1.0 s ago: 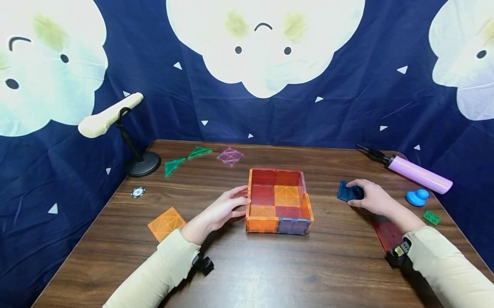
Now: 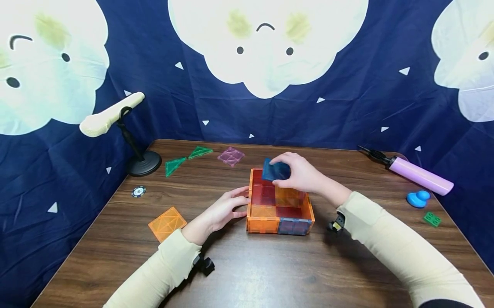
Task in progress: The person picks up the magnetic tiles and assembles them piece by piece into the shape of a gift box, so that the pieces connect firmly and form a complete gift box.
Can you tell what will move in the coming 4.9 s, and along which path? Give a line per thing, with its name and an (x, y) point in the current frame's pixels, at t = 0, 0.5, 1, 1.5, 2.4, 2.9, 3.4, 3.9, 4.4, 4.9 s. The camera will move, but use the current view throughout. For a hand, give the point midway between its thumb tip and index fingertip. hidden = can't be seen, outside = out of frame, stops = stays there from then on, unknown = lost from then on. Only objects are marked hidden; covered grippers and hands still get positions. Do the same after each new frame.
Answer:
blue square magnetic tile: (276, 170) (262, 178) stops
red square magnetic tile: (394, 235) (394, 235) (394, 235) (394, 235) (372, 224) (335, 191) (299, 179) (293, 180) stops
orange square magnetic tile: (168, 225) (168, 225) (168, 225) (168, 225) (168, 225) (168, 225) (168, 225) (168, 225) (168, 225) (185, 213)
left hand: (244, 194) (244, 193) (244, 183) (245, 180) (246, 181) (246, 181) (245, 181) (245, 182) (219, 207) (192, 229)
right hand: (266, 174) (252, 182) (262, 177) (336, 197) (364, 234) (327, 196) (291, 183) (286, 183) (294, 179) (295, 179)

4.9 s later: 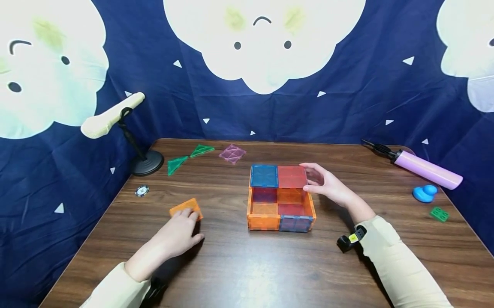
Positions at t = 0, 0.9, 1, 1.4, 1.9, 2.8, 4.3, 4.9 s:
orange square magnetic tile: (186, 212) (212, 207) (216, 203) (248, 198) (266, 201) stops
purple square magnetic tile: (232, 154) (232, 154) (232, 154) (232, 154) (232, 154) (233, 153) (243, 153) (295, 199)
left hand: (193, 227) (211, 208) (214, 206) (248, 202) (266, 206) (232, 164) (238, 157) (292, 202)

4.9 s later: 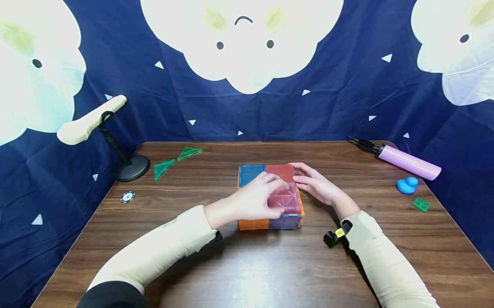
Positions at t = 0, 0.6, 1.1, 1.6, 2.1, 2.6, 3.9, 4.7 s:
blue square magnetic tile: (252, 175) (252, 175) (253, 176) (245, 180) (246, 195) (254, 197) stops
red square magnetic tile: (280, 175) (280, 175) (281, 175) (270, 170) (256, 173) (256, 174) (259, 170) (259, 170)
orange square magnetic tile: (253, 203) (253, 203) (253, 200) (259, 204) (276, 205) (285, 201) (289, 197) (289, 197)
purple square magnetic tile: (283, 198) (284, 200) (285, 200) (286, 191) (283, 180) (285, 177) (286, 172) (286, 172)
green triangular magnetic tile: (162, 168) (162, 168) (162, 168) (162, 168) (162, 168) (162, 168) (190, 187) (193, 188)
left hand: (279, 201) (271, 187) (237, 170) (226, 179) (225, 194) (235, 195) (180, 192) (181, 186)
right hand: (285, 172) (287, 172) (290, 196) (294, 187) (294, 177) (291, 182) (293, 195) unknown

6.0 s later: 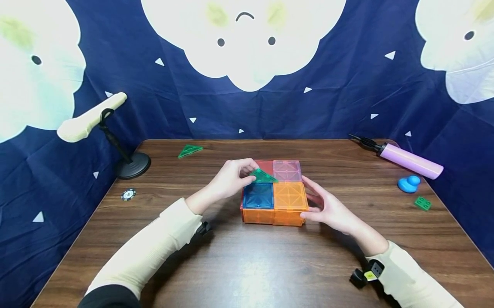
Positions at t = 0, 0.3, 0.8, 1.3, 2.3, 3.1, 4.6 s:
green triangular magnetic tile: (189, 151) (189, 151) (189, 151) (194, 150) (207, 177) (210, 176) (292, 176)
left hand: (251, 175) (251, 175) (211, 147) (192, 157) (197, 176) (200, 173) (279, 175)

